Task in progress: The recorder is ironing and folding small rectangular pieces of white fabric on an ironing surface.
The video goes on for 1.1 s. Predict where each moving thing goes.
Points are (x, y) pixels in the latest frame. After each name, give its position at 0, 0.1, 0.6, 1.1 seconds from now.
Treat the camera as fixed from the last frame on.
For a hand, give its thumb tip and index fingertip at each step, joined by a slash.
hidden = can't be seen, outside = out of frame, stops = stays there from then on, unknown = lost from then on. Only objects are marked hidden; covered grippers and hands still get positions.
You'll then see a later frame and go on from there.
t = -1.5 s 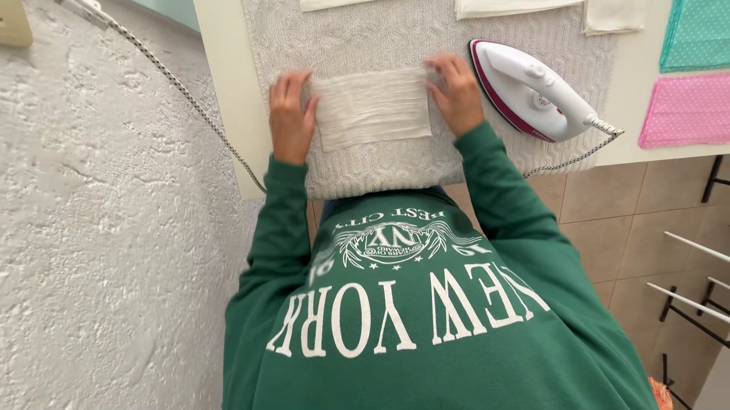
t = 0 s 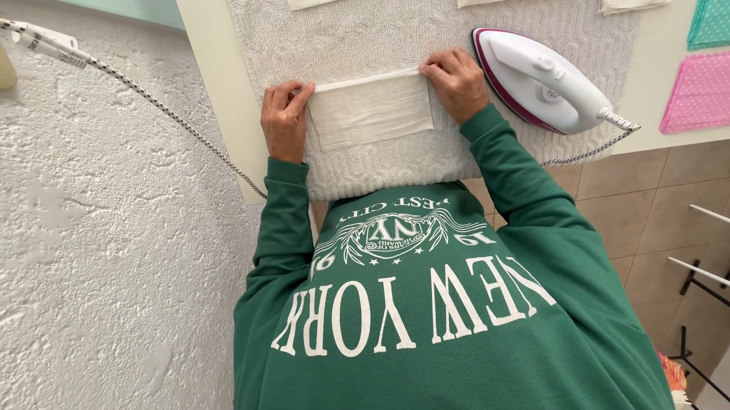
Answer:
left hand: (306, 97)/(312, 84) (305, 98)/(312, 84) (417, 105)/(409, 65) (420, 107)/(409, 68)

